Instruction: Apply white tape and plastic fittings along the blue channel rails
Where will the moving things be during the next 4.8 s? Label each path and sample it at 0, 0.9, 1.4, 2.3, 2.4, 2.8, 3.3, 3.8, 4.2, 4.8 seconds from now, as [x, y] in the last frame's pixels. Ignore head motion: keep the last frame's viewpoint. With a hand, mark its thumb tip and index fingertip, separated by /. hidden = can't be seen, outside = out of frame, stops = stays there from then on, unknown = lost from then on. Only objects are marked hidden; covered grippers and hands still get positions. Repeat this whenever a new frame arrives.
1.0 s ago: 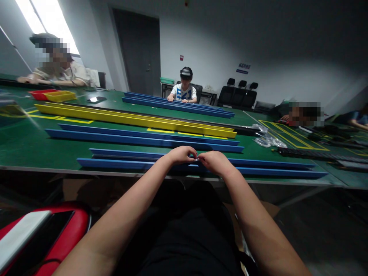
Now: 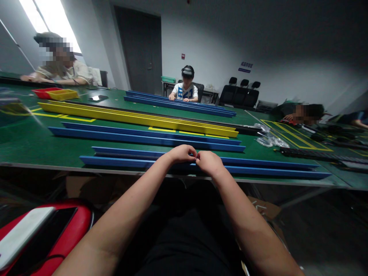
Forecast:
nearly empty tape roll core: hidden hidden hidden [206, 153] [206, 153] [207, 153] [208, 154] [215, 152] [211, 154] [205, 157]
left hand: [196, 160]/[196, 159] [195, 159]/[196, 158] [197, 159]/[196, 158] [194, 159]/[197, 158] [194, 159]/[197, 159] [190, 159]/[199, 154] [184, 160]/[187, 158] [188, 161]/[189, 157] [195, 162]/[192, 158] [203, 153]/[205, 152]
right hand: [197, 159]/[197, 160] [197, 159]/[197, 159] [201, 155]/[199, 150] [198, 157]/[197, 148] [199, 157]/[197, 147] [199, 158]/[195, 148] [199, 159]/[195, 149] [205, 155]/[206, 141] [208, 157]/[210, 140] [205, 160]/[203, 151]

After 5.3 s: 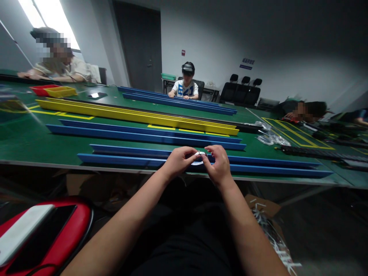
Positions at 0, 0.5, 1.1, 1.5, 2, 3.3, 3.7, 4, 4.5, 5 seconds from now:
nearly empty tape roll core: [198, 159] [195, 163] [177, 141] [178, 143] [164, 140] [194, 172] [194, 173] [193, 170] [190, 164] [221, 170]
white tape strip: hidden hidden [208, 149] [207, 154] [222, 155] [200, 182] [198, 172] [197, 171] [192, 171] [225, 171]
left hand: [201, 156]/[201, 156] [197, 164]/[198, 162] [170, 144]/[171, 146] [170, 143]/[170, 142] [165, 142]/[164, 140] [198, 167]/[201, 167] [195, 169]/[197, 166] [196, 165]/[195, 159] [191, 157]/[191, 155] [194, 165]/[196, 152]
right hand: [204, 156]/[204, 153] [201, 157]/[203, 164] [235, 146]/[233, 155] [235, 149]/[233, 156] [258, 151]/[258, 160] [211, 153]/[212, 156] [203, 160]/[204, 159] [202, 161]/[203, 152] [197, 163]/[197, 162] [228, 167]/[228, 166]

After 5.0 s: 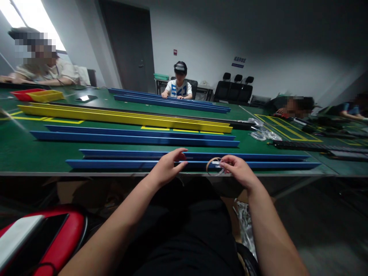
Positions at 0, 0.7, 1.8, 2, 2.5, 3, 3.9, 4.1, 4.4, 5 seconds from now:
full white tape roll: hidden hidden hidden hidden hidden hidden [237, 129] [211, 136] [193, 143] [190, 145]
clear plastic wrapper: hidden hidden hidden hidden hidden [251, 137] [236, 128] [209, 135] [191, 142] [187, 144]
left hand: [187, 164]/[189, 151] [181, 155]/[181, 153] [185, 157]/[181, 150] [184, 156]/[181, 150] [184, 156]/[181, 149] [185, 157]/[183, 149] [184, 157]/[183, 151] [182, 155]/[181, 147] [177, 148]/[174, 138] [174, 146]/[174, 147]
right hand: [221, 164]/[221, 163] [268, 192]/[270, 191] [246, 138]/[250, 136] [246, 138]/[253, 135] [250, 137]/[251, 136] [246, 138]/[251, 139] [251, 127]/[248, 127] [227, 132]/[223, 133] [206, 139]/[204, 140] [205, 140]/[204, 141]

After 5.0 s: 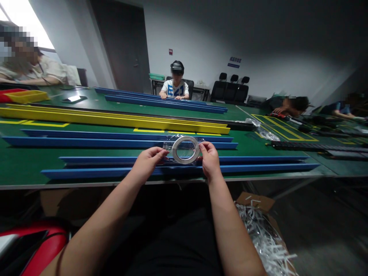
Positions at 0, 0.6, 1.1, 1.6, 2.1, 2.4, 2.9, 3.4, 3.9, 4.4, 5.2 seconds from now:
full white tape roll: [186, 150] [183, 146] [182, 149] [178, 152] [174, 154] [172, 158] [166, 162] [159, 199] [169, 190] [167, 199] [162, 172]
clear plastic wrapper: [182, 150] [180, 148] [179, 150] [174, 152] [172, 152] [171, 155] [169, 165] [164, 196] [170, 188] [170, 199] [162, 167]
left hand: [167, 152]/[168, 153] [161, 147]/[164, 146] [167, 156]/[164, 140] [165, 151]/[161, 144] [171, 155]/[170, 149] [172, 159]/[169, 149] [169, 160]/[166, 152] [170, 162]/[163, 159] [173, 158]/[172, 158] [175, 161]/[171, 169] [151, 144]/[151, 152]
right hand: [202, 145]/[200, 145] [202, 147]/[201, 146] [194, 150]/[195, 144] [188, 154]/[185, 150] [175, 161]/[170, 149] [176, 163]/[173, 154] [175, 162]/[171, 158] [173, 169]/[166, 158] [174, 159]/[176, 160] [172, 166]/[171, 174] [186, 155]/[181, 165]

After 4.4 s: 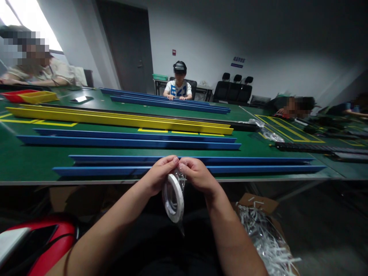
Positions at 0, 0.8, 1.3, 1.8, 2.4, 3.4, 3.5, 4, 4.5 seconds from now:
full white tape roll: [173, 198] [168, 171] [165, 170] [175, 169] [178, 169] [180, 171] [178, 170] [183, 168] [185, 167]
clear plastic wrapper: [175, 197] [168, 166] [166, 165] [176, 164] [178, 164] [180, 165] [179, 165] [184, 165] [186, 165]
left hand: [181, 161]/[176, 168] [157, 143]/[157, 152] [162, 145]/[156, 151] [175, 158]/[169, 148] [178, 159]/[179, 155] [181, 158]/[179, 158] [181, 159]/[178, 159] [181, 157]/[176, 155] [185, 159]/[184, 161]
right hand: [178, 166]/[177, 173] [192, 155]/[187, 165] [182, 159]/[177, 152] [185, 154]/[185, 160] [190, 150]/[184, 148] [193, 150]/[197, 152] [192, 150]/[196, 151] [199, 149]/[203, 149] [203, 148]/[210, 150]

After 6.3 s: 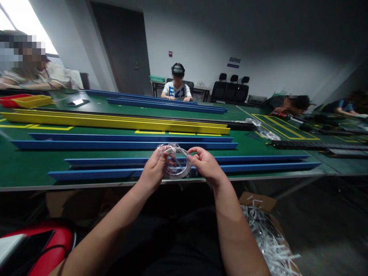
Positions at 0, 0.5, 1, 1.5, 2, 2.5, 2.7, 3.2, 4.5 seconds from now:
full white tape roll: [177, 163] [181, 161] [184, 161] [184, 161] [184, 161] [184, 161] [184, 161] [184, 161] hidden
clear plastic wrapper: [173, 159] [156, 152] [171, 157] [178, 161] [178, 162] [170, 161] [165, 157] [164, 155] [173, 153]
left hand: [168, 153]/[172, 148] [144, 142]/[152, 139] [166, 150]/[165, 151] [175, 155]/[174, 155] [176, 157]/[177, 155] [172, 156]/[169, 152] [169, 155]/[165, 151] [163, 157]/[158, 149] [170, 160]/[168, 153]

